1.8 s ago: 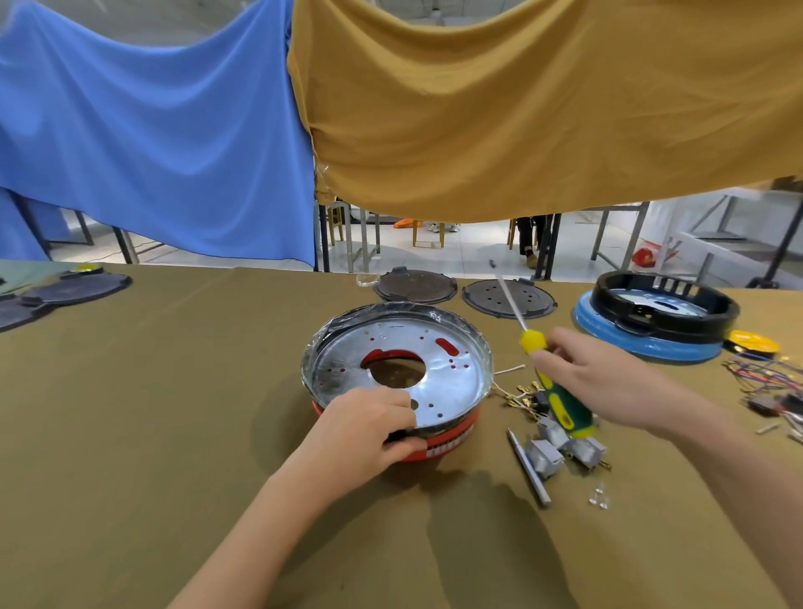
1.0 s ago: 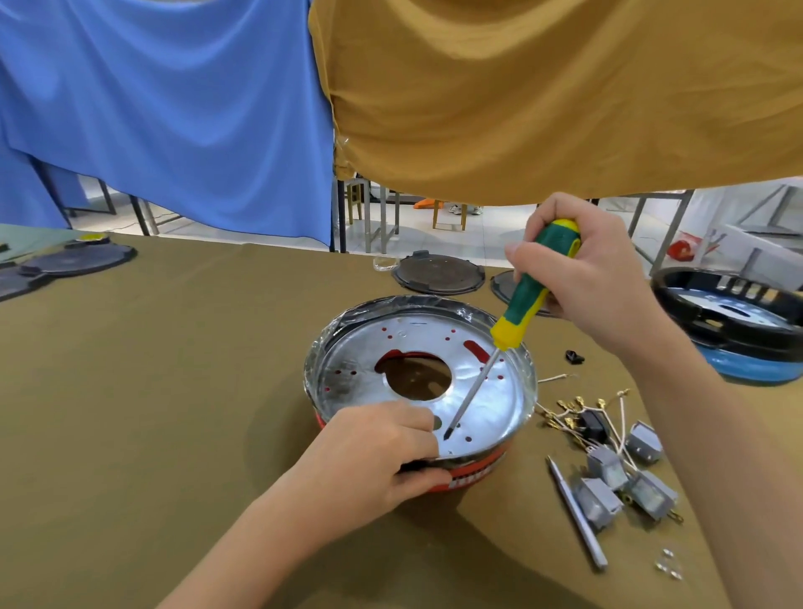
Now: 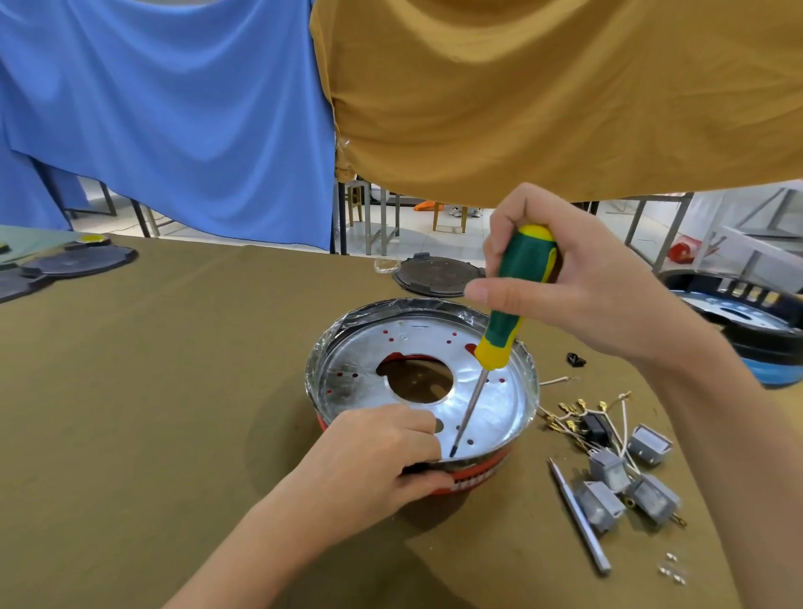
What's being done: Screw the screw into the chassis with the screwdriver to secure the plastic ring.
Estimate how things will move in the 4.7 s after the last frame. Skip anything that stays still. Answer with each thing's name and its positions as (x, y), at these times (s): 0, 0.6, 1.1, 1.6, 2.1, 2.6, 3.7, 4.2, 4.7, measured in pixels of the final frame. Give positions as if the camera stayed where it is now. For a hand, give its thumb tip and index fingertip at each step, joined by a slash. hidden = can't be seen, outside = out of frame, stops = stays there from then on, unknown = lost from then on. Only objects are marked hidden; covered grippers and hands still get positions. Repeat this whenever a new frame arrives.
green and yellow screwdriver: (499, 335) (478, 336) (482, 333) (486, 336) (481, 336) (479, 337) (474, 334) (469, 336) (465, 338)
right hand: (466, 285)/(494, 256) (469, 236)/(445, 260) (480, 253)/(437, 241) (496, 244)/(447, 234) (476, 254)/(451, 238) (465, 249)/(455, 250) (464, 235)/(446, 238) (466, 246)/(436, 227) (463, 260)/(427, 233)

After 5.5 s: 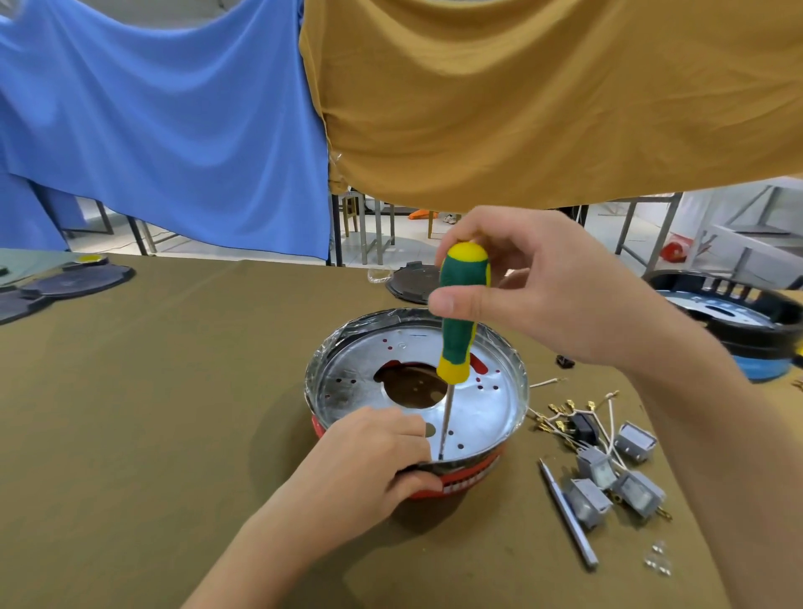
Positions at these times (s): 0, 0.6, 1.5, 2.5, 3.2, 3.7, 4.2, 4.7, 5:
round metal chassis with red plastic ring: (417, 396) (424, 392) (427, 392) (445, 388) (444, 392) (445, 392) (445, 392) (446, 393) (452, 391)
left hand: (450, 474)/(425, 477) (446, 469)/(421, 474) (445, 472)/(416, 478) (443, 466)/(415, 478) stops
right hand: (425, 293)/(441, 272) (424, 296)/(462, 275) (452, 314)/(434, 276) (435, 328)/(446, 296) (429, 295)/(442, 286) (437, 299)/(443, 287) (449, 294)/(438, 278) (458, 298)/(425, 267) (447, 322)/(442, 291)

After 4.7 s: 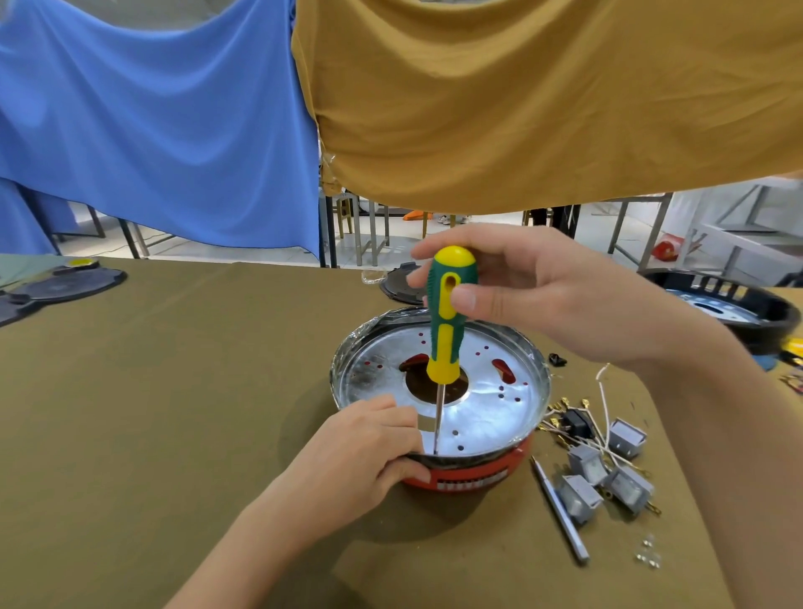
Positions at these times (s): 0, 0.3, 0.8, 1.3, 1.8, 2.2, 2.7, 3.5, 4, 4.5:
round metal chassis with red plastic ring: (439, 392) (445, 390) (443, 387) (426, 392) (427, 394) (426, 382) (394, 335) (391, 329) (384, 328) (383, 327)
green and yellow screwdriver: (445, 349) (446, 357) (446, 364) (428, 332) (547, 289) (565, 365) (555, 348) (560, 350) (549, 349) (551, 348)
small silver screw: (435, 453) (435, 458) (436, 465) hidden hidden hidden (408, 429) (408, 422) (401, 424) (401, 424)
left hand: (435, 460)/(415, 470) (433, 463)/(407, 471) (434, 464)/(410, 478) (435, 460)/(419, 465) (343, 375)/(321, 361) (340, 388)/(356, 362) (323, 372)/(308, 330) (313, 388)/(304, 331) (302, 385)/(307, 345) (302, 389)/(310, 347)
right hand: (447, 297)/(415, 267) (438, 322)/(432, 291) (436, 333)/(438, 298) (437, 270)/(405, 231) (511, 293)/(526, 296) (518, 367)/(528, 363) (496, 312)/(491, 305) (493, 302)/(489, 287) (487, 267)/(479, 285) (488, 274)/(485, 288)

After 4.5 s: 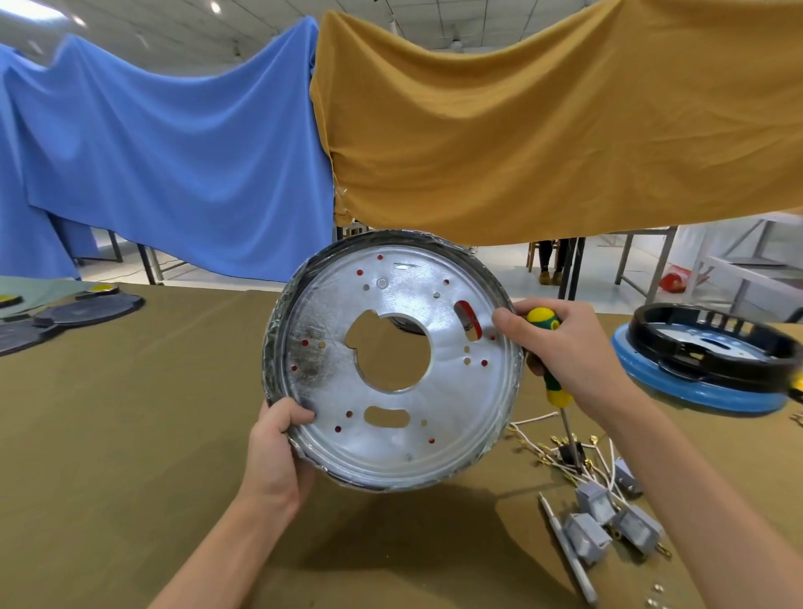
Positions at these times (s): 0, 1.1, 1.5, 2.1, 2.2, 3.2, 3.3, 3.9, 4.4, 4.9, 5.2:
round metal chassis with red plastic ring: (393, 359) (390, 358) (385, 359) (387, 361) (390, 359) (400, 362) (401, 363) (405, 365) (394, 370) (382, 403) (390, 411)
green and yellow screwdriver: (556, 383) (555, 388) (552, 391) (550, 392) (553, 391) (561, 391) (562, 391) (563, 391) (555, 389) (586, 376) (588, 412)
left hand: (314, 418)/(321, 377) (309, 428)/(318, 383) (308, 433)/(303, 407) (309, 435)/(311, 409) (313, 416)/(329, 389) (303, 379)/(317, 358) (303, 380)/(319, 359) (312, 378)/(317, 351) (303, 379)/(326, 365) (313, 388)/(336, 388) (312, 385)/(336, 401)
right hand: (494, 310)/(491, 323) (494, 320)/(490, 319) (491, 322)/(482, 321) (491, 302)/(476, 324) (496, 300)/(483, 335) (501, 316)/(488, 323) (500, 317)/(488, 325) (504, 318)/(491, 332) (492, 310)/(485, 314) (607, 305)/(611, 334) (615, 417)/(613, 405)

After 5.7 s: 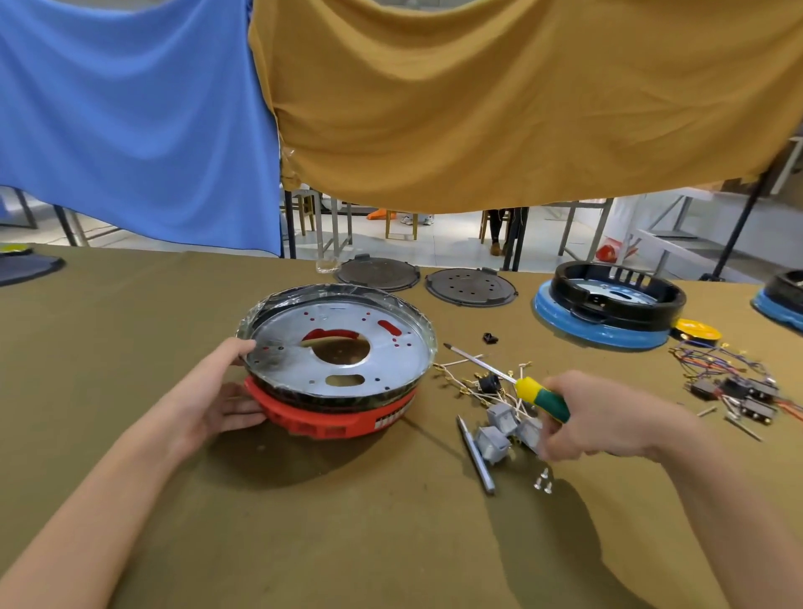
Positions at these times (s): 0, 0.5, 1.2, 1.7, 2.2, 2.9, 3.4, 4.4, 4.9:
round metal chassis with red plastic ring: (335, 359) (339, 361) (360, 334) (377, 323) stops
green and yellow screwdriver: (524, 388) (520, 396) (394, 280) (332, 290) (333, 308) (339, 313) (330, 309) (322, 302) (331, 303)
small silver screw: (546, 473) (546, 476) (402, 408) (292, 355) (288, 362) (292, 365) (291, 362) (295, 359) (301, 354)
left hand: (256, 346)/(260, 365) (262, 351)/(268, 366) (270, 342)/(296, 336) (292, 365)/(297, 317) (297, 382)/(300, 313) (298, 389)/(298, 313) (306, 390)/(298, 314) (308, 378)/(302, 325) (310, 370)/(305, 331)
right hand: (545, 456)/(546, 433) (561, 470)/(554, 443) (368, 344)/(383, 326) (294, 350)/(313, 332) (290, 359)/(305, 342) (292, 361)/(309, 343) (289, 356)/(306, 334) (302, 350)/(309, 340) (302, 350)/(323, 340)

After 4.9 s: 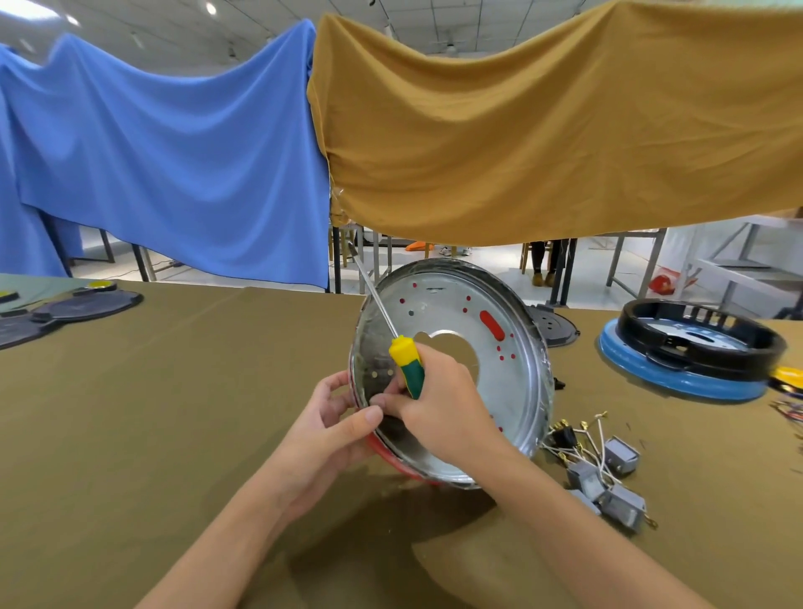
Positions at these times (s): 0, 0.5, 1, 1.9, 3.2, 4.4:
round metal chassis with red plastic ring: (452, 372) (383, 321) (369, 318) (360, 317) (362, 329) (357, 330)
green and yellow screwdriver: (403, 349) (426, 346) (425, 377) (421, 371) (396, 357) (394, 364)
small silver screw: (373, 402) (327, 369) (323, 368) (326, 369) (328, 375) (330, 378)
left hand: (386, 422)/(371, 375) (339, 385)/(314, 348) (338, 392)/(301, 343) (343, 394)/(298, 339) (340, 401)/(304, 355) (341, 402)/(299, 362)
right hand: (373, 397)/(396, 388) (415, 355)/(414, 351) (433, 383)/(421, 374) (423, 384)/(407, 359) (396, 341)/(424, 344) (402, 371)/(412, 346)

